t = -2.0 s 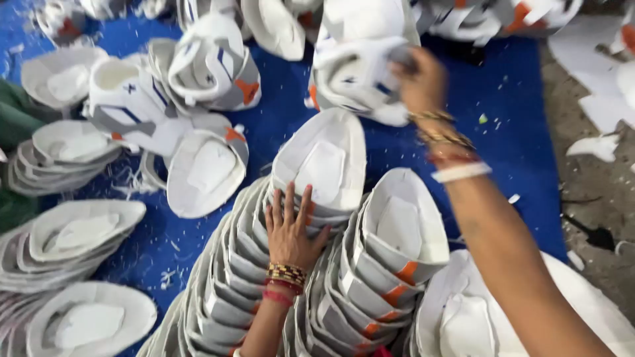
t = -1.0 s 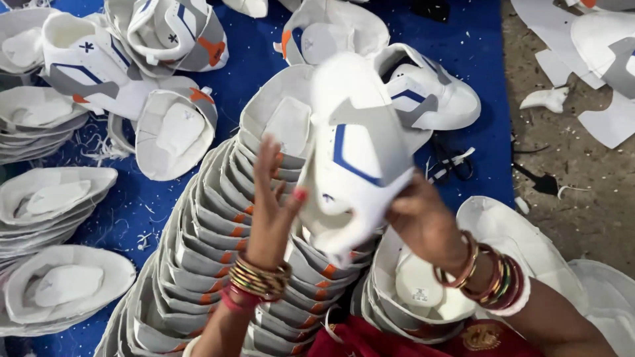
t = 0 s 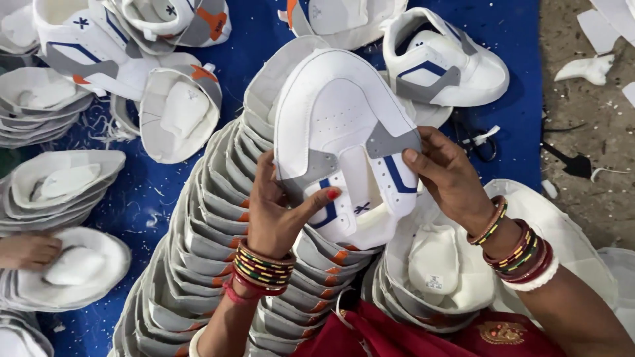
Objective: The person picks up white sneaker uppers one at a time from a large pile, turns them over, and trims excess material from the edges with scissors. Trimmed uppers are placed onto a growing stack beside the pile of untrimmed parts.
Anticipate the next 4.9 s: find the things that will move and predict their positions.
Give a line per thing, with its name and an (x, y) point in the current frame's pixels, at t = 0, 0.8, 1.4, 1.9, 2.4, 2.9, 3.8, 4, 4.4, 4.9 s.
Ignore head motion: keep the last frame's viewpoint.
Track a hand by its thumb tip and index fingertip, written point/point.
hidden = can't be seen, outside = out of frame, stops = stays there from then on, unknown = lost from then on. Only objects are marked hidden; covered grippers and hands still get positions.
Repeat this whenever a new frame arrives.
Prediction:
white sneaker upper: (345, 147) (353, 198) (342, 199) (345, 191) (384, 150) (462, 95) (386, 150) (405, 129) stops
white sneaker upper: (422, 111) (422, 111) (377, 117) (420, 124) (420, 124) (420, 124) (363, 24) (398, 57) (358, 130) (369, 133)
left hand: (332, 193)/(296, 145) (352, 220)/(349, 201) (321, 214)/(323, 191) (283, 173)/(299, 159) (374, 230)/(323, 142) (345, 155)/(321, 106) (362, 185)/(359, 174) (346, 169)/(349, 133) (286, 175)/(312, 158) (328, 201)/(298, 143)
right hand: (410, 153)/(402, 134) (283, 131)/(292, 100) (350, 92)/(335, 72) (406, 150)/(391, 166) (406, 224)/(384, 180) (382, 169)/(382, 155) (420, 15)/(406, 8) (456, 86)/(447, 55) (419, 154)/(401, 125) (415, 180)/(408, 123)

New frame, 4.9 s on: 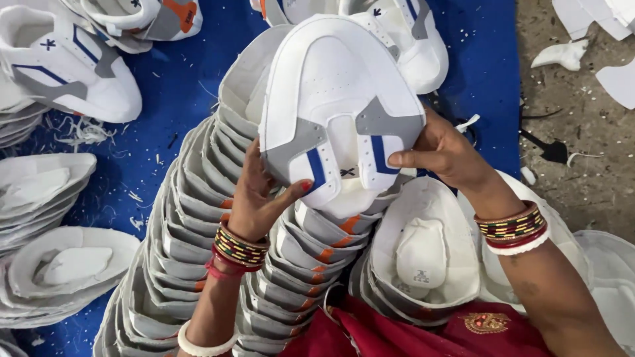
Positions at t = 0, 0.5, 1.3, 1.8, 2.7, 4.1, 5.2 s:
white sneaker upper: (342, 114) (307, 146) (372, 51) (286, 79) (266, 55) stops
white sneaker upper: (407, 42) (407, 42) (407, 42) (407, 42) (291, 145) (333, 132) (355, 119)
left hand: (307, 188)/(273, 130) (313, 206)/(273, 154) (226, 157)/(234, 115) (291, 167)/(256, 120) (254, 197)/(247, 145) (310, 208)/(273, 153) (317, 207)/(259, 143)
right hand: (393, 161)/(384, 102) (350, 209)/(315, 183) (364, 111)/(354, 93) (261, 141)/(257, 134) (363, 177)/(340, 186) (378, 177)/(381, 117) (392, 166)/(392, 109)

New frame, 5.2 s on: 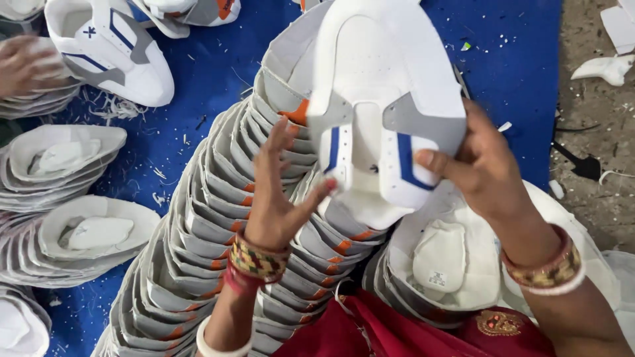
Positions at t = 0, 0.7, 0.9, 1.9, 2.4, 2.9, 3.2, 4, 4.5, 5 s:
white sneaker upper: (387, 109) (323, 145) (323, 123) (342, 13) (330, 49) stops
white sneaker upper: outside outside outside outside outside (496, 120) (486, 106) (393, 126) (380, 130) (376, 139)
left hand: (340, 192)/(290, 121) (255, 147)/(289, 138) (248, 149)/(281, 124) (331, 133)/(316, 78) (328, 130)/(313, 70) (365, 169)/(372, 140) (402, 213)/(407, 175) (360, 196)/(328, 132) (363, 197)/(321, 128) (355, 192)/(335, 133)
right hand: (422, 160)/(428, 102) (367, 247)/(335, 226) (363, 221)/(342, 210) outside outside (579, 50)/(600, 25) (477, 148)/(446, 123) (425, 182)/(422, 141) (422, 174)/(416, 136) (425, 173)/(414, 143)

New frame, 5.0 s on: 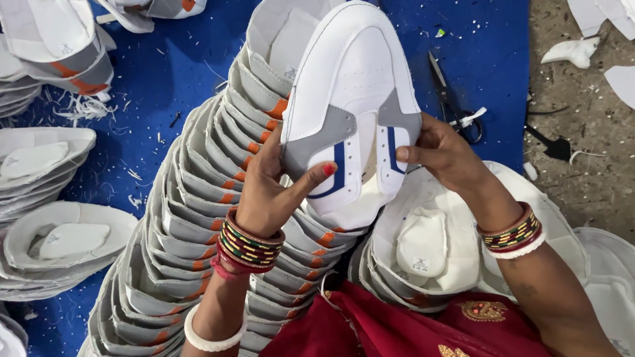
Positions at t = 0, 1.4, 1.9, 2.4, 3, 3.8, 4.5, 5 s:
white sneaker upper: (283, 45) (283, 45) (283, 45) (283, 45) (283, 45) (339, 1) outside outside
white sneaker upper: (349, 114) (304, 144) (327, 146) (297, 139) (413, 118) (413, 107) (379, 100) (399, 90)
black scissors: (451, 104) (424, 164) (422, 168) (538, 80) (524, 98) stops
left hand: (332, 171)/(310, 114) (311, 185)/(300, 134) (328, 194)/(325, 150) (290, 144)/(292, 117) (305, 139)/(327, 126) (355, 131)/(344, 86) (309, 101)/(286, 110) (292, 100)/(278, 110)
right hand: (401, 153)/(390, 125) (445, 164)/(440, 148) (450, 162)/(439, 151) (536, 112)/(551, 97) (475, 185)/(466, 161) (374, 185)/(369, 163) (346, 192)/(347, 173) unknown

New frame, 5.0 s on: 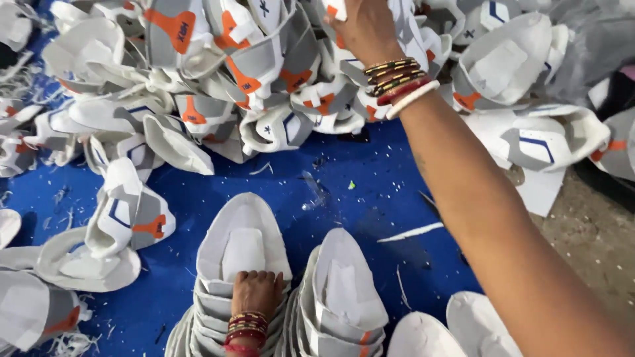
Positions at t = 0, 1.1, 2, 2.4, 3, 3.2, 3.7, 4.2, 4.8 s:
white sneaker upper: hidden (303, 298) (317, 292) (319, 292) (330, 286) (343, 284) (333, 281) (318, 323) (456, 269)
left hand: (282, 277)/(272, 287) (298, 356)/(266, 300) outside/(278, 300) outside/(282, 301) (300, 346)/(294, 300) (293, 345)/(300, 305) (267, 325)/(258, 298) (267, 327)/(284, 315) (330, 337)/(317, 302)

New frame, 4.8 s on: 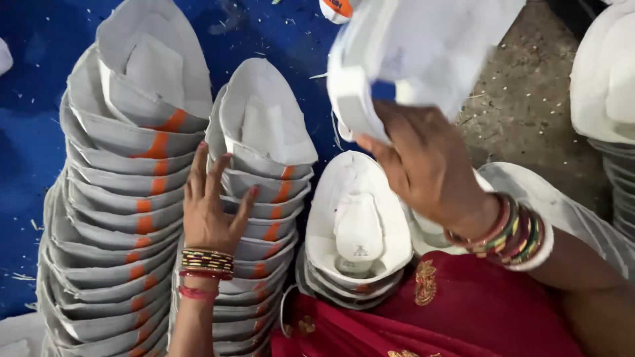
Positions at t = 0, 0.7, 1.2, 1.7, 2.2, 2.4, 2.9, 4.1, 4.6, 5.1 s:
white sneaker upper: (417, 60) (417, 158) stops
white sneaker upper: (339, 10) (339, 10) outside (254, 125) (238, 114) (248, 113) (255, 118) (243, 188) (256, 197) (247, 200)
black scissors: (388, 54) (388, 54) (388, 54) (388, 54) (388, 54) (388, 54) (388, 54) (388, 54) (388, 54) (410, 66)
left hand: (254, 188)/(228, 152) (251, 195)/(224, 160) (243, 186)/(214, 150) (213, 193)/(218, 155) (258, 213)/(168, 145) (263, 212)/(173, 148) (266, 215)/(179, 153) (165, 209)/(192, 185) (174, 204)/(193, 190) (171, 202)/(187, 198)
right hand: (357, 154)/(363, 119) (314, 64)/(316, 27) (345, 18)/outside (350, 159)/(301, 133) (342, 153)/(315, 110) (344, 154)/(317, 118) (345, 163)/(318, 127) (305, 279)/(258, 251) (311, 130)/(311, 122) (417, 98)/(423, 81)

